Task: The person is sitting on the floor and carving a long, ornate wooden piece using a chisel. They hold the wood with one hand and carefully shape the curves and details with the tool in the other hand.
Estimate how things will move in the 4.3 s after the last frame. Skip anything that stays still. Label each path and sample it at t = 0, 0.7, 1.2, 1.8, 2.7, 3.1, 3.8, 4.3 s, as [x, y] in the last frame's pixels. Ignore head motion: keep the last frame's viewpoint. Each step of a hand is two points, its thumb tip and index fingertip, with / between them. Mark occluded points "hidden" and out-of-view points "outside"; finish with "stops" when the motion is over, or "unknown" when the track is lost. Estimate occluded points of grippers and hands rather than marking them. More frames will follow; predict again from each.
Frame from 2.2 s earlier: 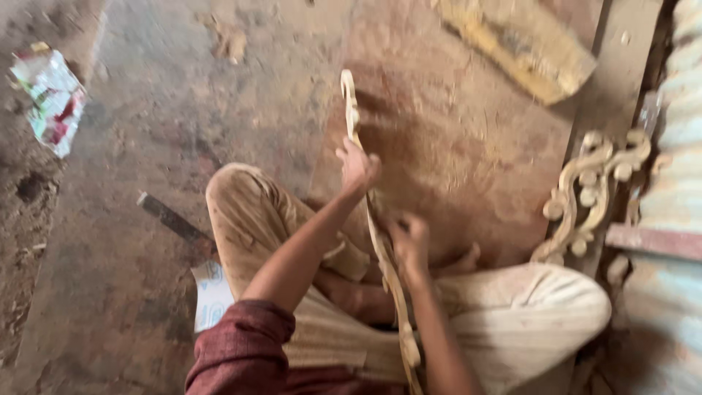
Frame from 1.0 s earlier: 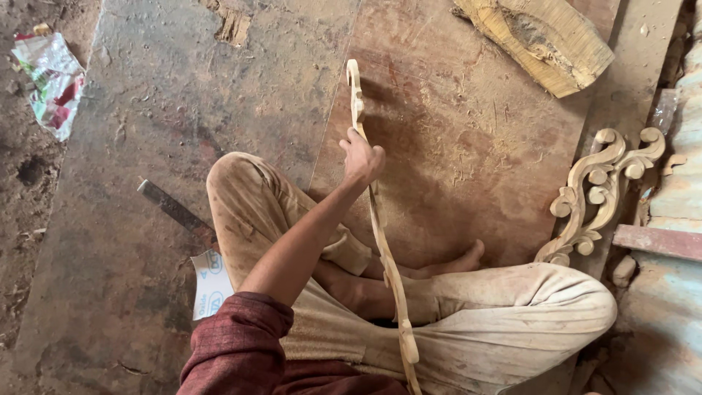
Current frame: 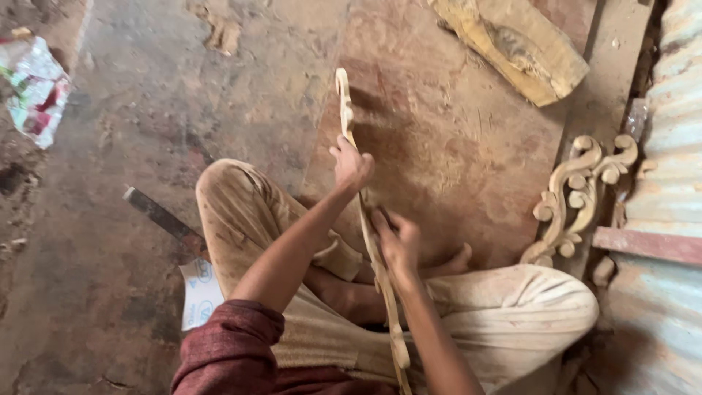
folded dark brown sandpaper: [380, 219] [384, 231] [380, 215] [385, 218] [387, 227] [383, 208] [382, 210] [379, 200]

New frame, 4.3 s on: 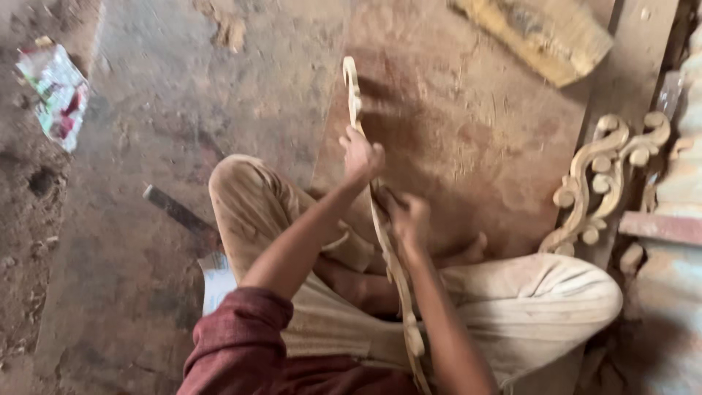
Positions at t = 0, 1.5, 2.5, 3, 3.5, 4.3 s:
folded dark brown sandpaper: [387, 197] [392, 207] [387, 201] [397, 216] [401, 214] [389, 206]

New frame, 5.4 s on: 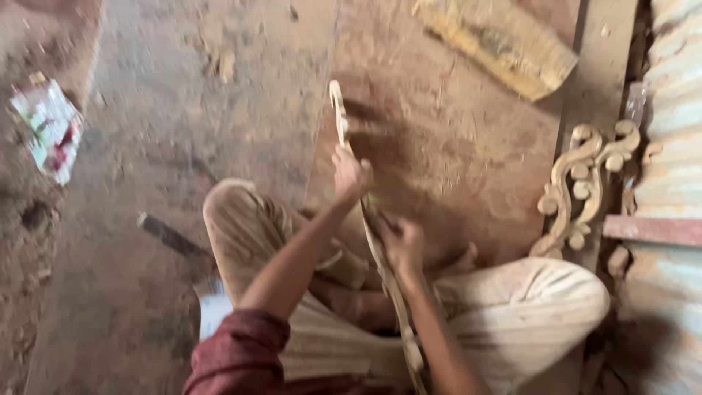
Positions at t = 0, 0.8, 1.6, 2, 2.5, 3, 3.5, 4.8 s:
folded dark brown sandpaper: [382, 223] [372, 206] [383, 238] [379, 223] [384, 237] [376, 224] [384, 240] [386, 234]
right hand: [377, 219]/[377, 214] [373, 220]/[374, 230] [374, 218]/[376, 224] [375, 224]/[375, 222] [379, 236]/[376, 235] [378, 226]/[374, 228] [377, 235]/[373, 235] [380, 233]/[375, 236]

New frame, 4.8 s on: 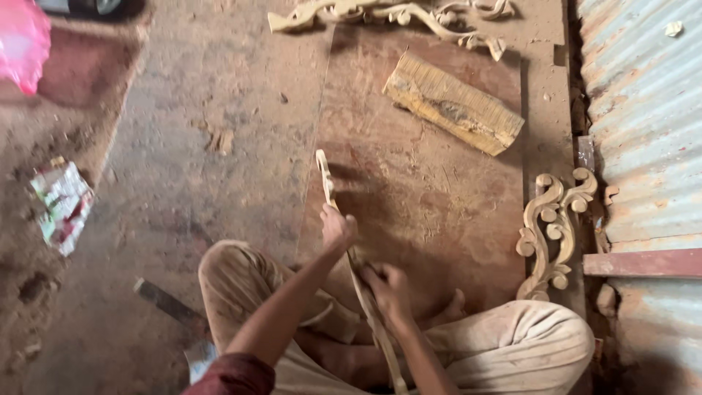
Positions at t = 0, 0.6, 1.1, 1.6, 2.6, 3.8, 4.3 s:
folded dark brown sandpaper: [371, 272] [371, 272] [367, 271] [369, 279] [372, 274] [372, 281] [387, 283]
right hand: [364, 270]/[361, 275] [361, 274]/[362, 279] [362, 263]/[363, 274] [358, 270]/[356, 273] [366, 268]/[363, 263] [362, 265]/[362, 269] [377, 266]/[377, 270]

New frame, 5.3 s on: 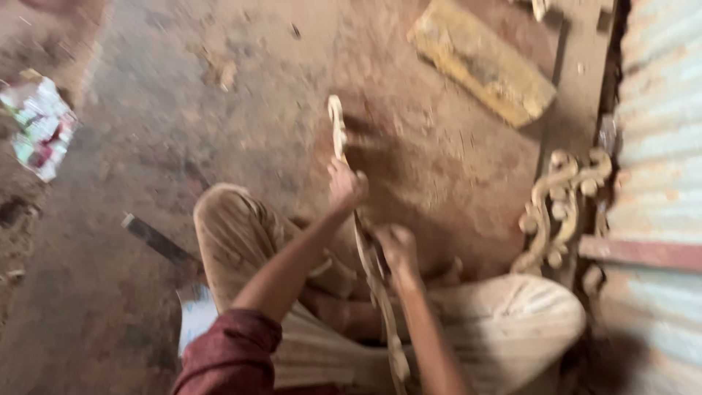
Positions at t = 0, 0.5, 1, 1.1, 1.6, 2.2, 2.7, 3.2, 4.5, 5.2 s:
folded dark brown sandpaper: [380, 252] [379, 255] [373, 232] [377, 249] [376, 248] [379, 252] [378, 249] [374, 227] [369, 221] [373, 220]
right hand: [381, 232]/[377, 241] [376, 229]/[376, 234] [377, 234]/[374, 234] [374, 238]/[372, 237] [375, 241]/[372, 238] [370, 247]/[370, 240] [386, 253]/[383, 253] [367, 227]/[365, 225] [369, 217]/[369, 219] [370, 216]/[368, 218]

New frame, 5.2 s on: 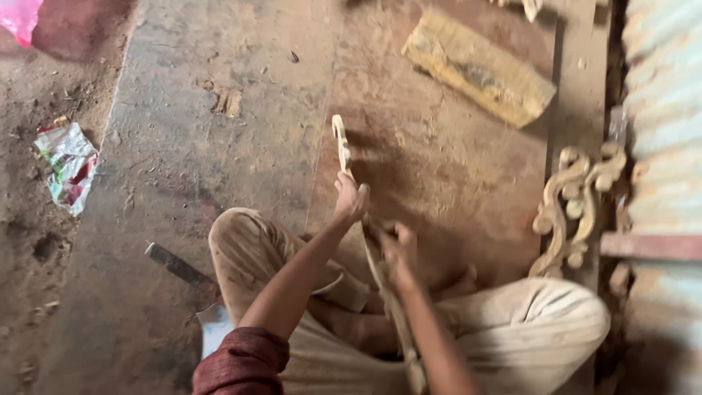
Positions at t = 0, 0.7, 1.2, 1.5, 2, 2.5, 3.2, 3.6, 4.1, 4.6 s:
long carved wooden scroll piece: [378, 276] [378, 274] [379, 271] [378, 273] [378, 276] [395, 284] [479, 289] [413, 262] [365, 172] [336, 225]
folded dark brown sandpaper: [378, 230] [376, 226] [375, 222] [390, 253] [399, 252] [410, 285] [476, 307] [421, 288] [461, 264] [453, 330]
left hand: [364, 183]/[343, 171] [363, 183]/[346, 176] [362, 183]/[345, 172] [363, 182]/[346, 172] [363, 183]/[347, 176] [389, 197]/[355, 181] [441, 279]/[452, 283] [408, 256]/[415, 250] [387, 155]/[391, 125] [353, 229]/[362, 229]
right hand: [375, 227]/[373, 228] [374, 224]/[375, 227] [378, 231]/[377, 235] [378, 242]/[381, 247] [390, 244]/[392, 245] [404, 283]/[405, 285] [457, 310]/[484, 304] [400, 288]/[424, 275] [443, 257]/[446, 247] [451, 318]/[449, 312]

